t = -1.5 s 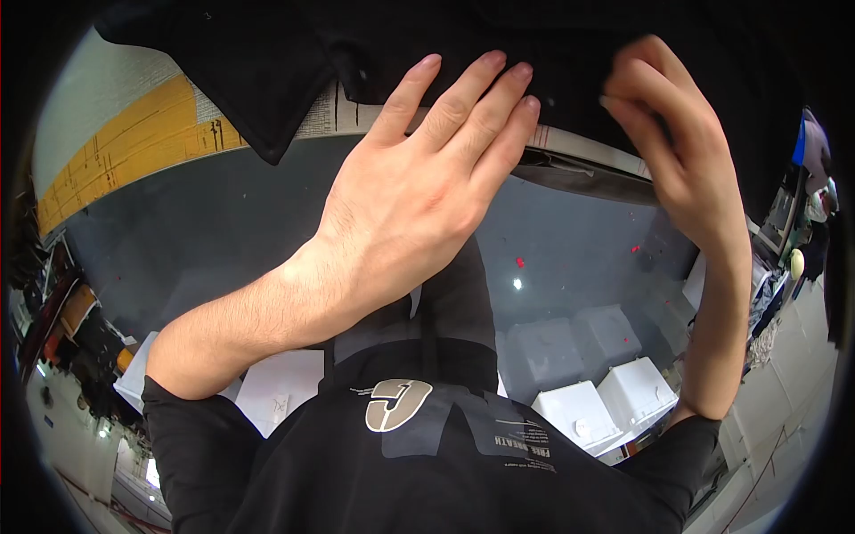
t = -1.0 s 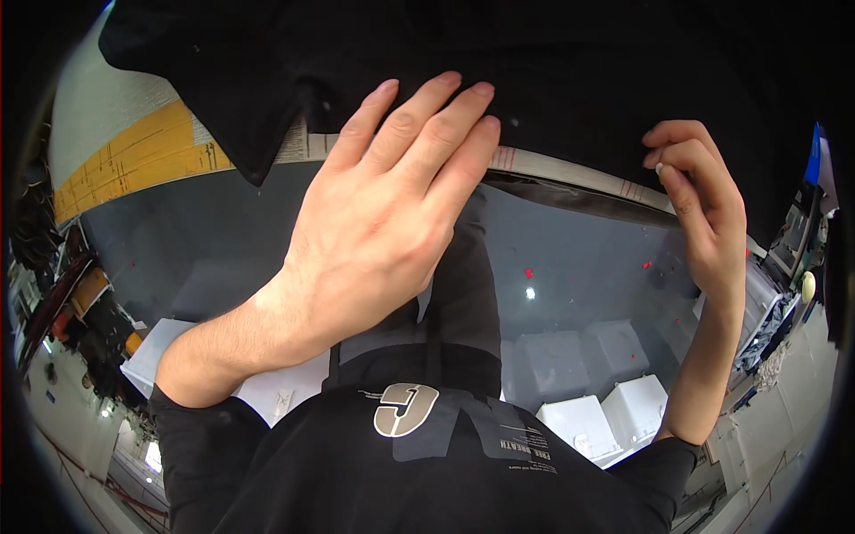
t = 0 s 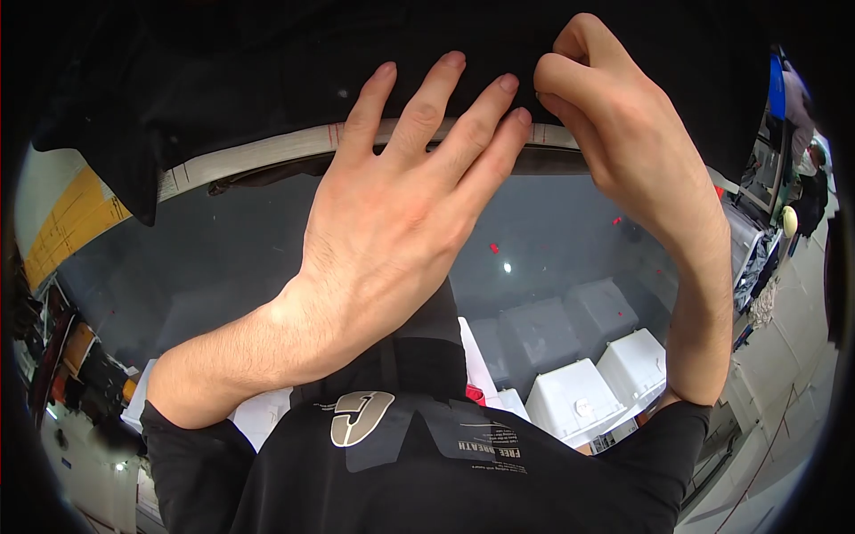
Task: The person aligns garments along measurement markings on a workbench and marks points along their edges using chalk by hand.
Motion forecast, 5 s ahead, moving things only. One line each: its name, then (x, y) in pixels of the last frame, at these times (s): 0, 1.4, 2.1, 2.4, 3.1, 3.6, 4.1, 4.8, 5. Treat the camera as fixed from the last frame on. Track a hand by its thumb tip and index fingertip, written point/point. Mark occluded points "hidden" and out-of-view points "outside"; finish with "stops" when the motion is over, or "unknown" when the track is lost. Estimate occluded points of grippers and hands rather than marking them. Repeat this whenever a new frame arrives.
small white chalk piece: (537, 93) (628, 115) hidden hidden (712, 154) (695, 147) (717, 152) (741, 158) (738, 162)
left hand: (424, 184)/(513, 118) (537, 187)/(601, 122) (551, 188)/(621, 132) (550, 187)/(618, 131) (598, 166)/(628, 127) (652, 190)/(681, 153) (652, 187)/(681, 153) (653, 186)/(689, 154) (691, 189)/(719, 163)
right hand: (554, 97)/(556, 93) (641, 117)/(643, 118) (646, 126)/(654, 123) (643, 129)/(648, 122) (717, 159)/(714, 159) (704, 151)/(706, 150) (698, 152)/(704, 147) (745, 161)/(740, 160) (743, 166)/(735, 164)

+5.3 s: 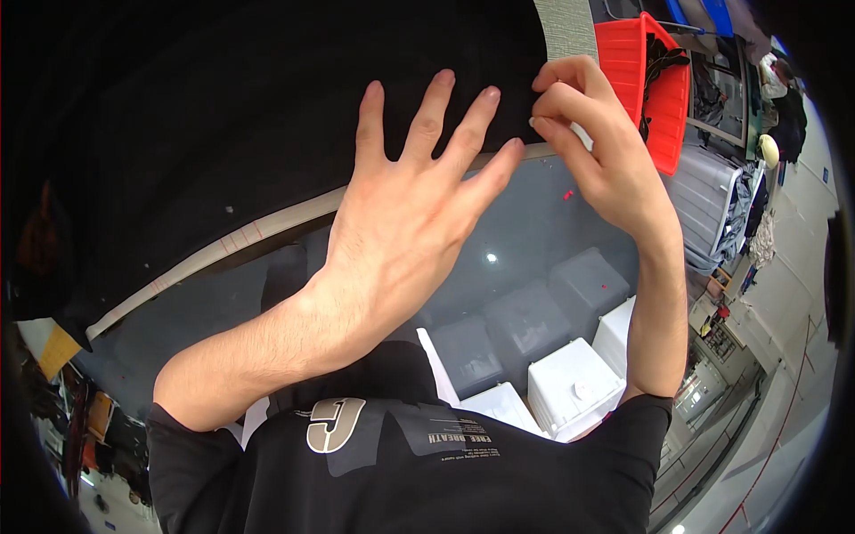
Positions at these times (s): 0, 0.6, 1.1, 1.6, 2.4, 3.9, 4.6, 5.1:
small white chalk piece: (532, 121) (523, 121) (587, 115) (630, 297) (342, 478) hidden hidden hidden
left hand: (425, 196)/(509, 145) (426, 193)/(509, 149) (456, 193)/(505, 143) unknown
right hand: (547, 125)/(549, 122) (538, 122)/(539, 115) (602, 116)/(604, 119) (641, 297)/(627, 299) (377, 488)/(325, 477) unknown

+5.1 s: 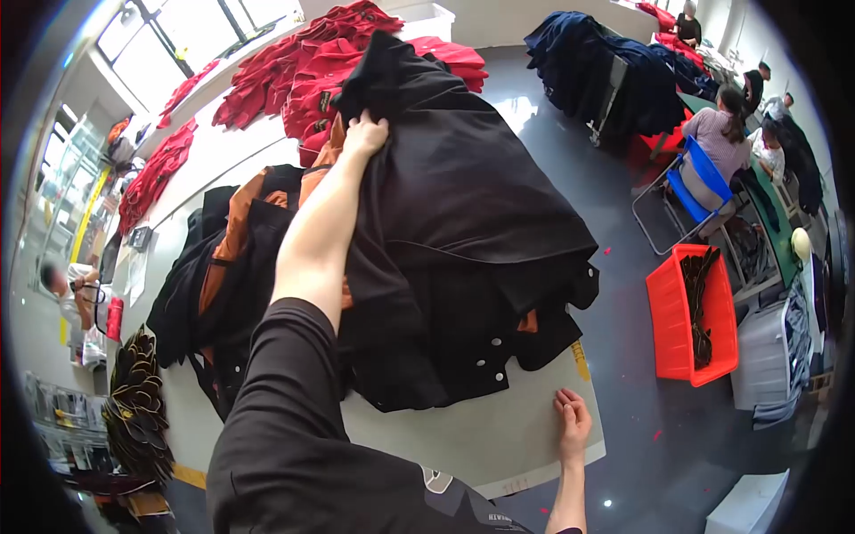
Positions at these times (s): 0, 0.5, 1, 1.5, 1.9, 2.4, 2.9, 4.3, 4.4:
black jacket with orange lining: (461, 214) (413, 194) stops
black jacket with orange lining: (247, 254) (247, 254) (247, 254) (247, 254) (257, 278) (282, 389) (293, 409) (377, 409) (376, 410)
left hand: (383, 119)/(361, 109) (428, 454)/(437, 432) (323, 485)/(318, 478) (217, 371)/(216, 362) (199, 305)/(191, 293) (276, 506)/(288, 495) (302, 528)/(304, 517) (257, 483)/(268, 475) (265, 485)/(279, 480)
right hand: (569, 404)/(560, 407) (454, 453)/(446, 456) (327, 484)/(319, 487) (339, 484)/(341, 491) (374, 474)/(374, 479) (394, 454)/(396, 462) (286, 466)/(283, 465) (557, 446)/(550, 451) (557, 450)/(552, 456)

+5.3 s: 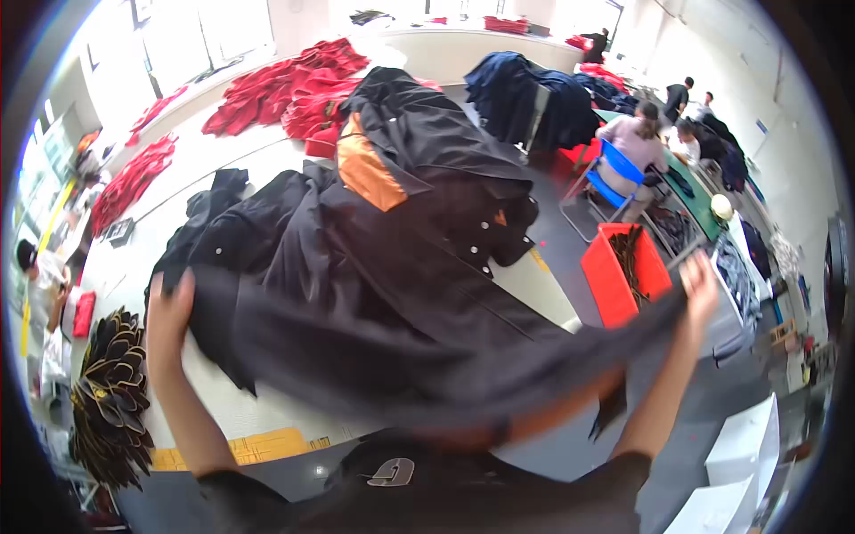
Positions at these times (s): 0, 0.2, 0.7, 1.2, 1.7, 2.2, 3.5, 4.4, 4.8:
black jacket with orange lining: (401, 314) (406, 123) (333, 253) (387, 314) (396, 324) (392, 345) (392, 360) stops
left hand: (186, 276)/(182, 270) (106, 81)/(111, 47) (151, 304)/(164, 297) (268, 404)/(264, 409) (387, 386)/(391, 364) (361, 392)/(359, 366) (334, 435)/(343, 424) (326, 439)/(342, 428) (316, 440)/(337, 428)
right hand: (709, 254)/(701, 255) (764, 133)/(762, 156) (640, 198)/(642, 225) (528, 307)/(529, 310) (465, 325)/(460, 324) (508, 292)/(506, 291) (541, 279)/(542, 273) (526, 290)/(526, 286) (547, 292)/(543, 294)

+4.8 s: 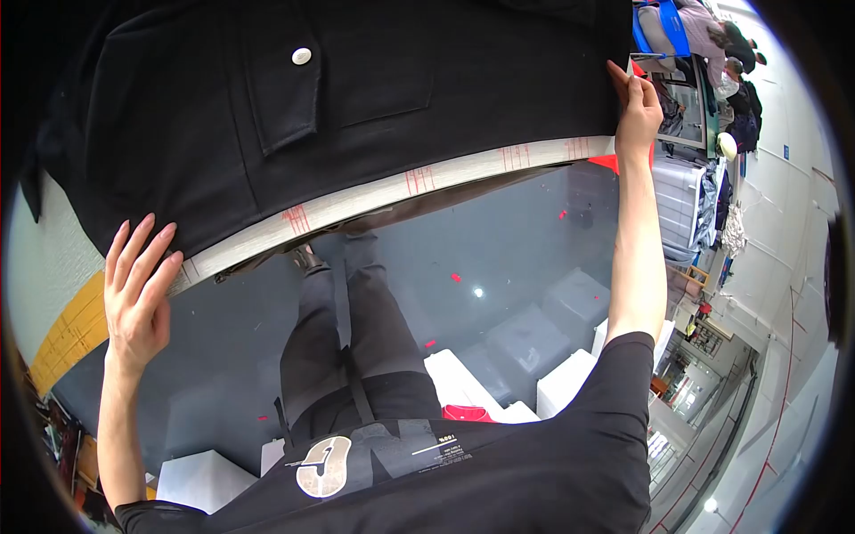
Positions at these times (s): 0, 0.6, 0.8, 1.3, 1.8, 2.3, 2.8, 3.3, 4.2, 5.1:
small white chalk piece: hidden (240, 148) (176, 235) (193, 225) (183, 240) (227, 213) (284, 185) (349, 159) (346, 165) (295, 180)
left hand: (145, 285)/(174, 250) (164, 282)/(175, 246) (167, 280)/(177, 246) (172, 275)/(179, 243) (175, 278)/(181, 250) (167, 254)/(175, 247) (169, 246)/(176, 246) (157, 279)/(172, 245) (228, 252)/(269, 204) (258, 246)/(279, 193)
right hand: (636, 77)/(623, 73) (242, 150)/(255, 154) (183, 232)/(185, 226) (197, 219)/(195, 214) (188, 236)/(184, 232) (195, 229)/(188, 227) (194, 229)/(187, 227) (349, 156)/(351, 167) (351, 166)/(354, 169) (316, 180)/(318, 175)

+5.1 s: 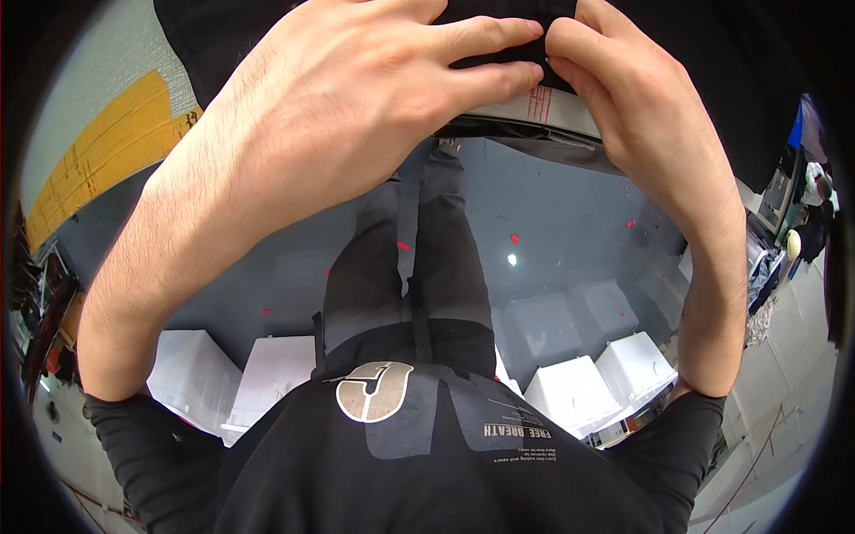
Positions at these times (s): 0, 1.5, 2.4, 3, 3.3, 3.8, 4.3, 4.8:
small white chalk piece: (548, 60) (693, 127) (662, 113) (665, 112) (700, 114) (729, 165) (713, 152) hidden
left hand: (472, 108)/(526, 61) (452, 70)/(521, 64) (568, 119)/(630, 114) (570, 118)/(635, 117) (570, 121)/(629, 116) (630, 129)/(658, 124) (667, 156)/(694, 152) (661, 148)/(691, 152)
right hand: (575, 77)/(589, 74) (698, 131)/(687, 134) (669, 120)/(674, 115) (674, 117)/(682, 116) (710, 122)/(711, 117) (733, 168)/(726, 167) (720, 158)/(721, 156) (714, 154)/(721, 153)

